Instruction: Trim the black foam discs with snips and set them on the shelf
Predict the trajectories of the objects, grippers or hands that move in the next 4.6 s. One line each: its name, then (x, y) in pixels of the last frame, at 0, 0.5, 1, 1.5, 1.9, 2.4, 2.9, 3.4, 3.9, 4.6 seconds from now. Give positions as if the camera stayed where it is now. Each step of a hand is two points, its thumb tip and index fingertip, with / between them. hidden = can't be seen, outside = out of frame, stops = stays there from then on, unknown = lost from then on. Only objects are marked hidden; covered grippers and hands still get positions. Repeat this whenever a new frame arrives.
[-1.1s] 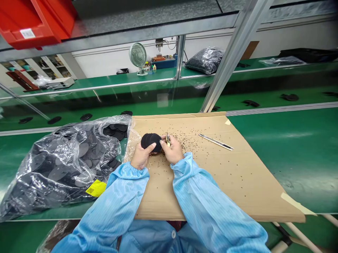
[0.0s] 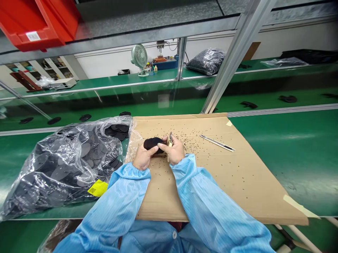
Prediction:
small metal snips: (170, 140) (163, 147) (164, 146) (178, 141) (210, 137) (213, 139) (210, 138) (192, 140) (178, 148) (178, 149)
black oval piece with peg: (149, 144) (153, 145) (155, 142) (160, 103) (153, 112) stops
black oval piece with peg: hidden hidden hidden hidden hidden (235, 108) (216, 95) (172, 142) (162, 145) (163, 145)
black foam disc: (155, 145) (153, 146) (153, 142) (152, 105) hidden hidden hidden hidden hidden hidden
left hand: (159, 147)/(157, 141) (153, 141)/(155, 142) (153, 142)/(152, 138) (156, 110)/(153, 102) (191, 109)/(189, 108) unknown
right hand: (158, 143)/(163, 140) (158, 146)/(155, 144) (160, 145)/(158, 143) (173, 137)/(171, 138) (203, 132)/(202, 132) (210, 135)/(211, 133) (207, 133)/(206, 132) (184, 140)/(189, 133) (175, 149)/(174, 141) (175, 151)/(174, 143)

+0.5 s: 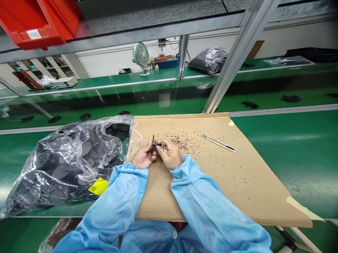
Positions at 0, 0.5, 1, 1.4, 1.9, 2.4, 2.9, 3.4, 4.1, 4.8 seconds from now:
small metal snips: (164, 146) (165, 146) (179, 140) (211, 137) (215, 139) (211, 137) (193, 139) (178, 148) stops
black oval piece with peg: (153, 145) (155, 142) (161, 102) (153, 111) stops
black oval piece with peg: hidden hidden hidden hidden (237, 107) (218, 94) (173, 141) (163, 145) stops
black foam disc: (154, 145) (154, 142) (153, 105) hidden hidden hidden hidden hidden hidden hidden
left hand: (153, 140)/(156, 141) (153, 141)/(153, 138) (157, 109)/(153, 101) (192, 108)/(190, 107) unknown
right hand: (158, 146)/(156, 144) (160, 144)/(158, 142) (173, 137)/(172, 137) (204, 132)/(203, 131) (212, 135)/(212, 133) (208, 133)/(208, 131) (185, 140)/(190, 132) (176, 149)/(175, 141) (176, 150)/(174, 143) (180, 152)/(175, 147)

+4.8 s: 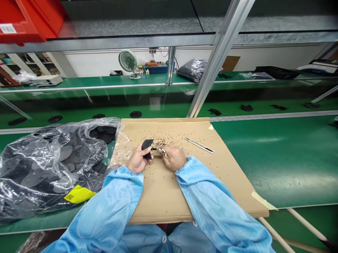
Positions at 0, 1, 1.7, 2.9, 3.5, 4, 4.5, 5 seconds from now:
small metal snips: (162, 152) (159, 149) (153, 155) (140, 149) (109, 141) (124, 132) (142, 121) (164, 143)
black oval piece with peg: (147, 148) (147, 148) (148, 151) (101, 142) hidden hidden (129, 141) (142, 146)
black foam disc: hidden hidden hidden hidden hidden (104, 132) (130, 123) (152, 150)
left hand: (152, 148)/(148, 146) (145, 142)/(145, 141) (149, 143)/(149, 142) (117, 136)/(117, 137) unknown
right hand: (165, 154)/(160, 149) (158, 152)/(157, 140) (157, 158)/(152, 147) (135, 151)/(136, 148) (110, 144)/(108, 142) (107, 141)/(107, 137) (132, 125)/(134, 122) (156, 145)/(158, 143)

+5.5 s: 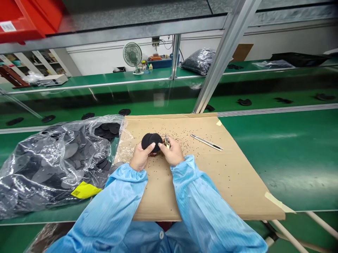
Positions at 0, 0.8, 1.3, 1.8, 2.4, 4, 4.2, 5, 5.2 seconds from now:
small metal snips: (167, 142) (165, 143) (164, 144) (164, 145) (161, 150) (182, 145) (184, 143) (155, 146) (154, 147)
black oval piece with peg: (148, 141) (147, 142) (149, 143) (149, 143) (153, 144) (141, 109) stops
black oval piece with peg: hidden hidden hidden hidden hidden (199, 109) (189, 100) (135, 142) (137, 143)
left hand: (155, 144)/(153, 138) (153, 144)/(151, 138) (155, 146)/(155, 141) (154, 145)/(153, 140) (152, 142)/(153, 143) (197, 110)/(194, 108) (190, 103)/(188, 99) (137, 141)/(138, 141) (139, 141)/(140, 141)
right hand: (159, 144)/(160, 143) (157, 144)/(158, 141) (155, 145)/(159, 149) (155, 145)/(158, 147) (157, 148)/(152, 146) (180, 139)/(176, 139) (179, 137)/(177, 138) (154, 149)/(152, 140) (153, 149)/(152, 141)

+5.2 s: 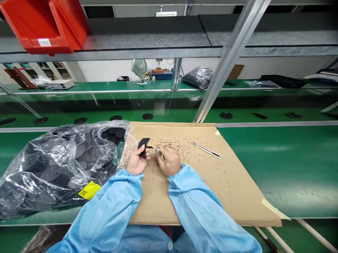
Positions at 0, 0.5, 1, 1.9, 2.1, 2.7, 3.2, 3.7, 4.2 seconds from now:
small metal snips: (159, 152) (159, 152) (159, 152) (164, 151) (167, 149) stops

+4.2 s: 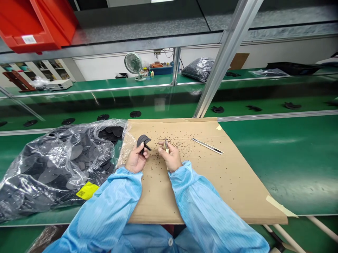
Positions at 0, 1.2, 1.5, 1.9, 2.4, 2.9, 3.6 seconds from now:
small metal snips: (166, 147) (167, 146) (169, 145) (166, 146) (154, 155) (154, 157) (170, 149)
black oval piece with peg: (143, 143) (147, 141) (146, 142) (147, 146) (145, 151) (146, 153) (146, 147)
left hand: (144, 143)/(142, 145) (149, 143)/(147, 143) (147, 143)/(146, 142) (147, 143)/(146, 141) (147, 146)/(150, 141) (149, 147)/(152, 143) (146, 144)/(145, 141)
right hand: (159, 148)/(158, 144) (160, 147)/(160, 144) (161, 146)/(161, 143) (159, 148)/(159, 143) (155, 158)/(152, 150) (158, 160)/(153, 155) (163, 145)/(160, 142)

